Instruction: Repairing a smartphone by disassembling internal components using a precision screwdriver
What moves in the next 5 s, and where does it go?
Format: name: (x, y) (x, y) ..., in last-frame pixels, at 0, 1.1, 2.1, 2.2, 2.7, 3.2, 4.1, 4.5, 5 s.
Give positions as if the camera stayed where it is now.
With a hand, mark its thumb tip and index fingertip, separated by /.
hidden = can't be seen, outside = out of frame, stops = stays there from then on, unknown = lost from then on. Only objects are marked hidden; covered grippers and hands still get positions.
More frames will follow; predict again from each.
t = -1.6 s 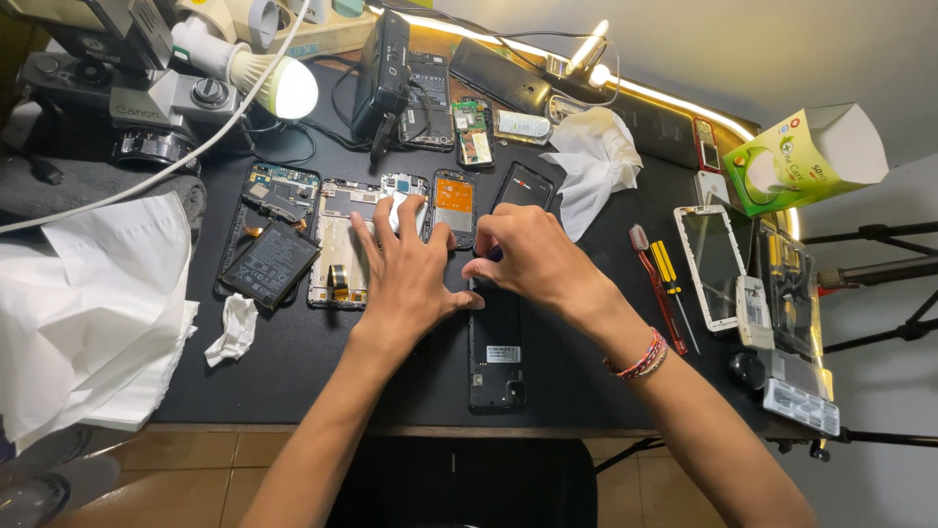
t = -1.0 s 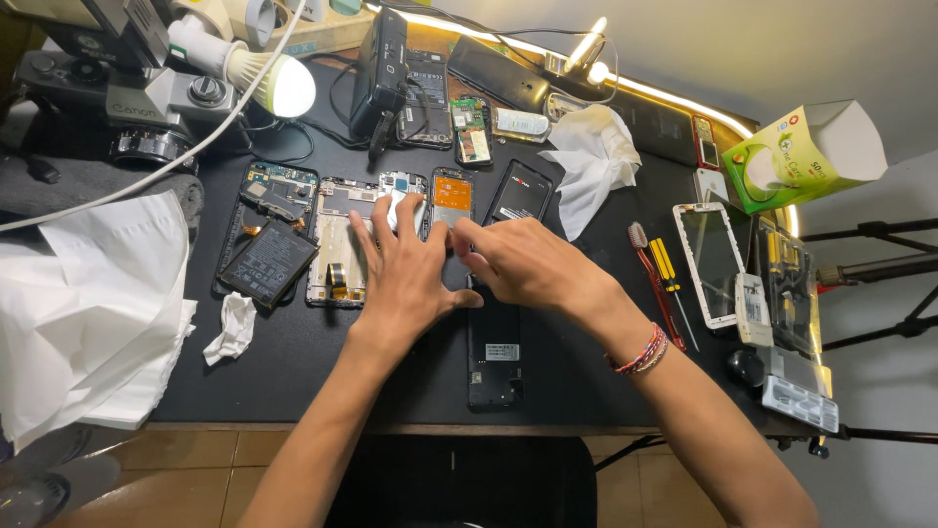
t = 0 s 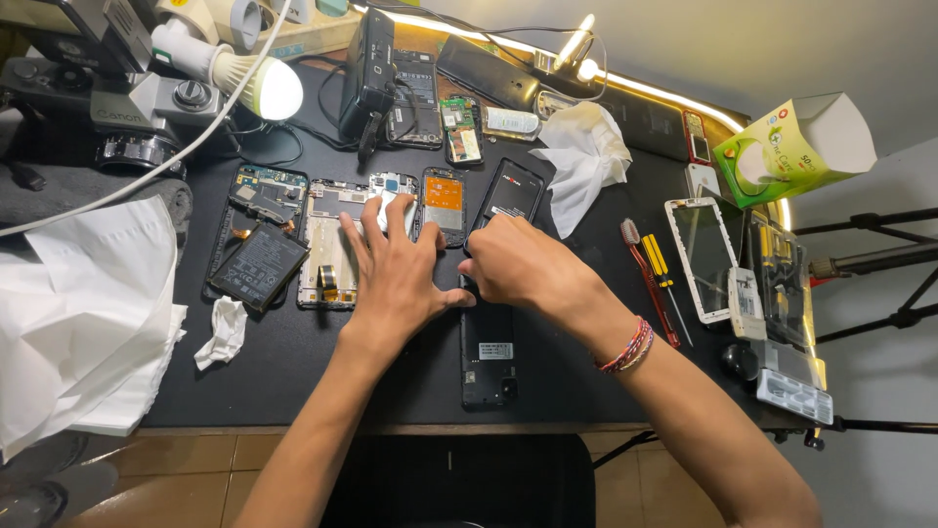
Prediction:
right hand: (475, 262)/(489, 265) (461, 283)/(457, 257) (466, 272)/(450, 247) (455, 275)/(451, 243) (456, 267)/(458, 242) (453, 275)/(447, 240) (462, 269)/(450, 242) (466, 263)/(457, 241) (472, 251)/(470, 236)

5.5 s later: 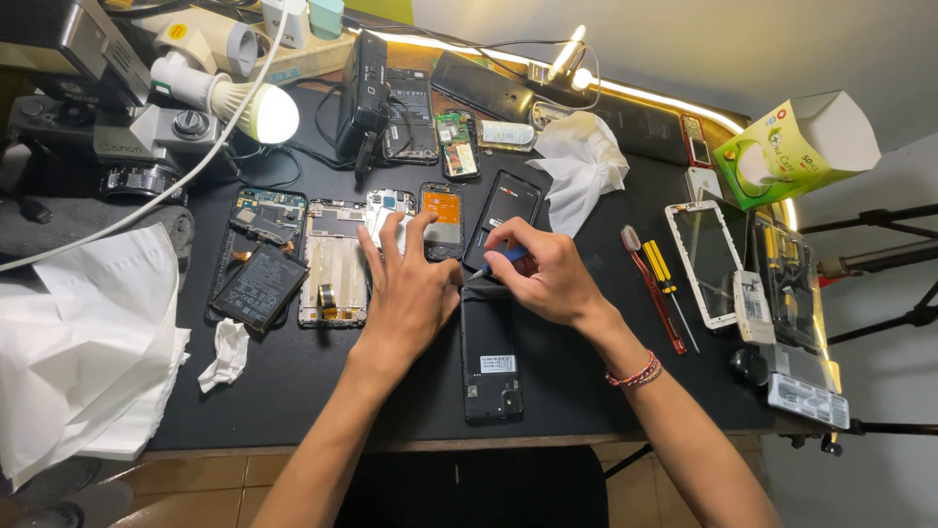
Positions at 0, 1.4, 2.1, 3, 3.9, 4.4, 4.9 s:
blue precision screwdriver: (501, 260) (517, 271) (533, 279) (488, 285) (495, 286) (502, 273) (506, 272)
left hand: (450, 293)/(452, 285) (466, 277)/(461, 269) (505, 280)/(504, 277) (459, 290)/(457, 285) (460, 293)/(458, 287) (468, 281)/(462, 279) (454, 280)/(460, 279)
right hand: (489, 255)/(488, 251) (511, 261)/(512, 261) (520, 279)/(511, 275) (494, 301)/(484, 300) (513, 254)/(512, 254) (511, 273)/(512, 260) (503, 267)/(506, 263)

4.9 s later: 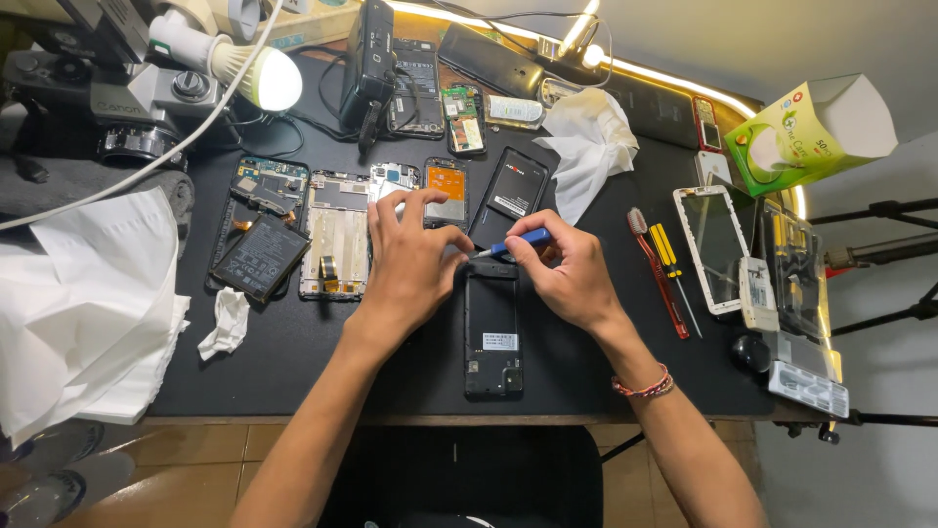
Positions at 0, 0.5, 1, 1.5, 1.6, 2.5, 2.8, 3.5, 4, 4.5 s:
blue precision screwdriver: (511, 245) (497, 255) (490, 257) (484, 251) (484, 247) (483, 256) stops
left hand: (458, 254)/(464, 252) (412, 241)/(441, 237) (407, 240)/(437, 233) (409, 238)/(438, 232) (409, 238)/(438, 232) (459, 277)/(465, 256) (466, 273)/(461, 264) (474, 268)/(469, 257) stops
right hand: (509, 240)/(512, 236) (488, 251)/(494, 250) (477, 256)/(484, 256) (468, 255)/(476, 257) (465, 253)/(474, 253) (468, 268)/(468, 261) (466, 269)/(467, 259) (487, 258)/(491, 262) (470, 263)/(485, 256) (465, 266)/(477, 251)

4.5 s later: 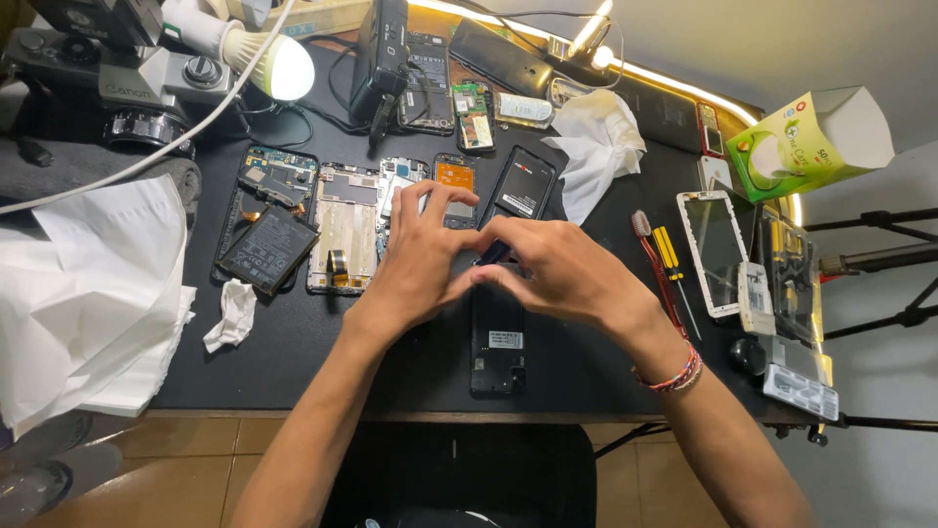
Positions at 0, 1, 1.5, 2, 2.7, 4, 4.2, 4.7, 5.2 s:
right hand: (479, 266)/(491, 252) (496, 265)/(494, 258) (505, 253)/(500, 255) (494, 255)/(493, 242) (495, 264)/(491, 249) (505, 265)/(492, 253) (494, 266)/(496, 252) (495, 268)/(491, 256) (501, 262)/(489, 243)

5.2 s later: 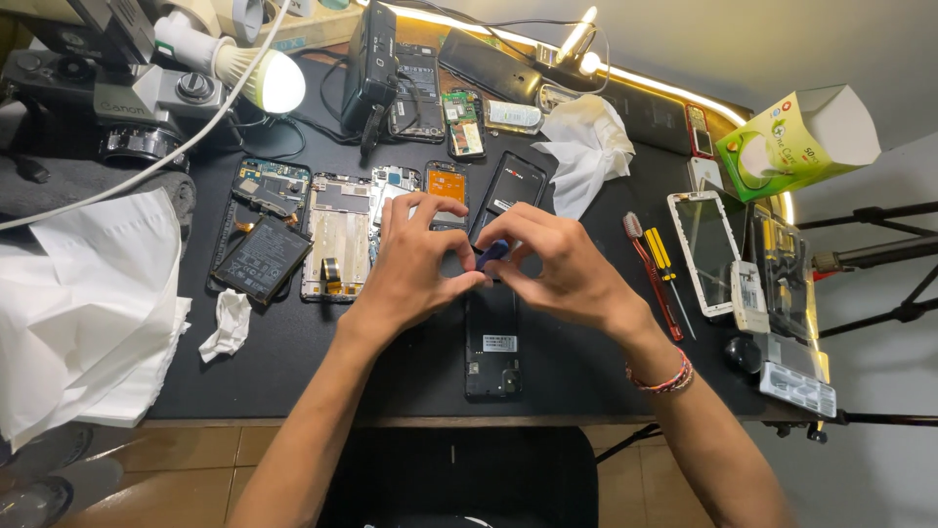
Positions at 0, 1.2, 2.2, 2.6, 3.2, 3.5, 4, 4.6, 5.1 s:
blue precision screwdriver: (494, 252) (511, 257) (566, 243) (571, 243) (512, 263) (503, 284) (499, 308) (490, 312) (485, 306)
left hand: (476, 274)/(461, 267) (448, 292)/(449, 284) (504, 249)/(503, 243) (503, 241)/(508, 238) (439, 278)/(452, 264) (443, 287)/(459, 277) (389, 283)/(428, 277) (397, 287)/(437, 287) (436, 298)/(458, 294)
right hand: (489, 264)/(477, 246) (512, 257)/(512, 235) (570, 240)/(578, 227) (573, 241)/(581, 228) (506, 267)/(519, 244) (500, 290)/(508, 270) (493, 316)/(500, 294) (484, 316)/(491, 296) (477, 315)/(488, 296)

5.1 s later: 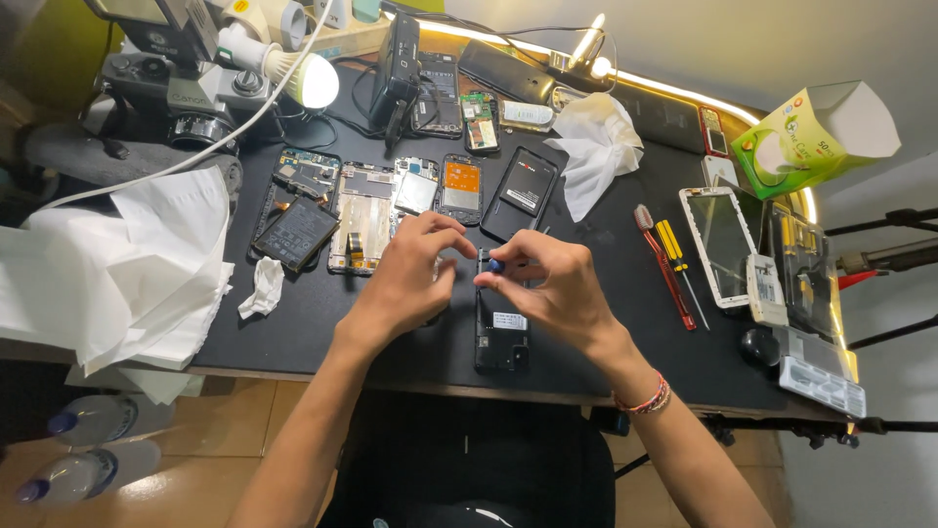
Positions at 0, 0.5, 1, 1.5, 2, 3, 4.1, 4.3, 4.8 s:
blue precision screwdriver: (492, 265) (492, 263) (507, 250) (501, 253) (503, 250) (498, 248) (489, 248) (493, 247) (499, 242)
left hand: (449, 265)/(469, 261) (481, 283)/(481, 273) (493, 276)/(482, 270) (482, 282)/(475, 267) (489, 276)/(483, 264) (488, 276)/(470, 269) (484, 274)/(474, 260) stops
right hand: (485, 274)/(495, 256) (488, 265)/(484, 259) (496, 261)/(504, 243) (488, 260)/(494, 243) (494, 254)/(494, 243) (504, 254)/(498, 247) (488, 251)/(489, 239) stops

